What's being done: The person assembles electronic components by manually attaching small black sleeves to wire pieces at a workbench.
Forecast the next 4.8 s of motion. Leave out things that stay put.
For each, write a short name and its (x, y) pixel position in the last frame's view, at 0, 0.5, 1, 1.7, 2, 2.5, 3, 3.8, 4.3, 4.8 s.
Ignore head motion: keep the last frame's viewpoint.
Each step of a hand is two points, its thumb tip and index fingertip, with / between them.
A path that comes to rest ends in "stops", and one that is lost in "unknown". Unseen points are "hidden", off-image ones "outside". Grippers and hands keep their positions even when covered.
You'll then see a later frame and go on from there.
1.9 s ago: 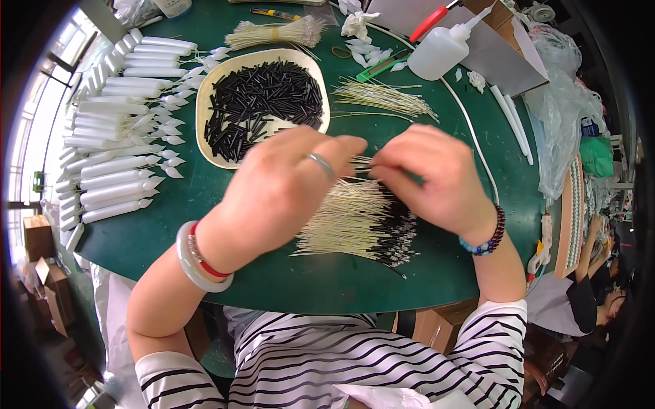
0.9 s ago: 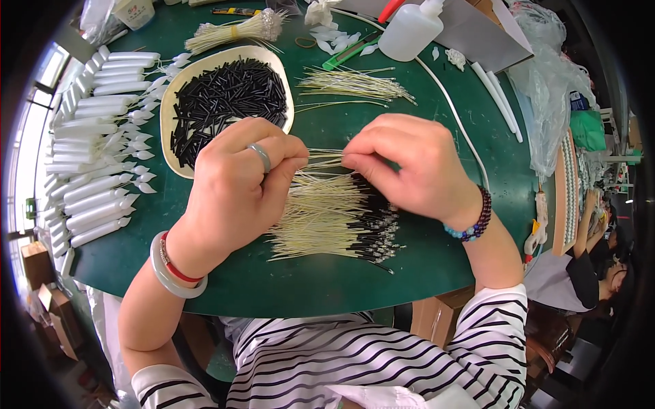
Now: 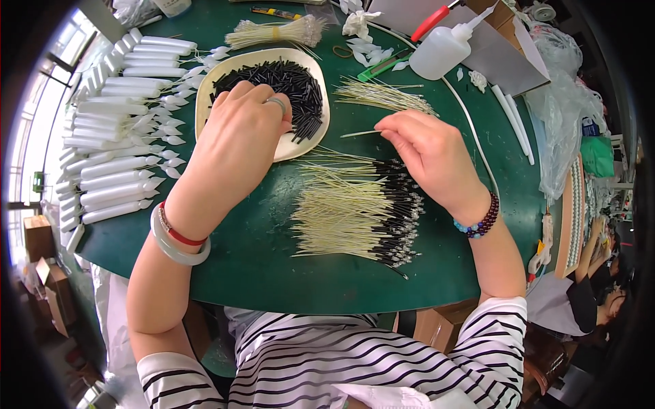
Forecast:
thin cream wire: (368, 132) (370, 148) (366, 154) (358, 158) (368, 164) (366, 157) (363, 168) hidden hidden hidden
small black sleeve: hidden (348, 151) hidden hidden hidden (393, 157) hidden hidden hidden hidden
left hand: (280, 117)/(279, 113) (329, 153)/(339, 145) unknown
right hand: (385, 134)/(386, 130) (393, 149)/(385, 145) (389, 155)/(381, 149) (368, 171)/(368, 153) (376, 170)/(378, 159) (400, 162)/(406, 160) (374, 177)/(382, 170) (398, 111)/(407, 109) (403, 121)/(412, 108) (414, 117)/(421, 114)

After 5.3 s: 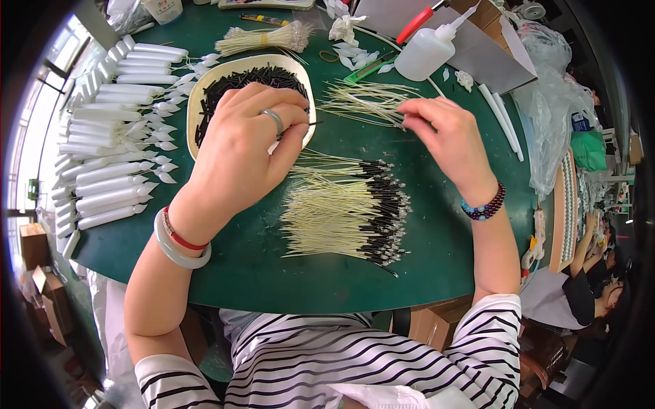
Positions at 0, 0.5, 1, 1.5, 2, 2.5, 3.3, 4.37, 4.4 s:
thin cream wire: (377, 115) (360, 130) (366, 148) (366, 152) (347, 161) (348, 162) hidden hidden hidden
small black sleeve: (314, 124) (327, 140) (340, 158) (342, 154) hidden hidden hidden hidden hidden
left hand: (296, 127)/(295, 123) (320, 154)/(326, 146) (319, 165)/(324, 163) (315, 159)/(319, 158) (322, 167)/(326, 161) (318, 161)/(323, 156) (273, 139)/(271, 129) (303, 137)/(307, 130) (314, 144)/(319, 137)
right hand: (407, 118)/(408, 107) (407, 132)/(403, 123) (387, 151)/(377, 146) (386, 153)/(373, 148) (364, 169)/(362, 158) (366, 168)/(370, 161) (381, 112)/(392, 109) (428, 115)/(420, 101) (430, 121)/(421, 108)

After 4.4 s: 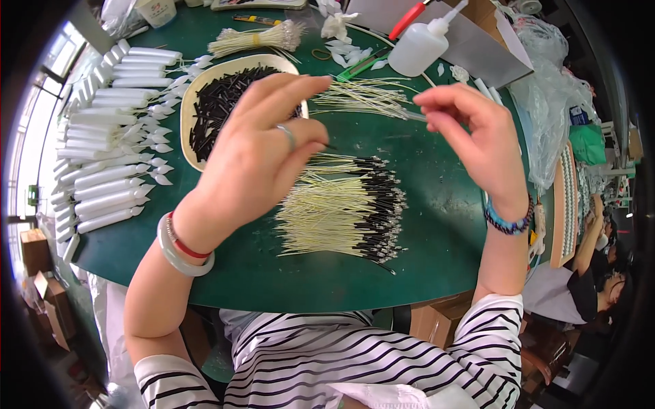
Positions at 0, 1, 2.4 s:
thin cream wire: (407, 115) (356, 150) hidden
left hand: (306, 142)/(311, 134) (302, 153)/(306, 149) unknown
right hand: (424, 116)/(414, 102) (381, 153)/(370, 147) unknown

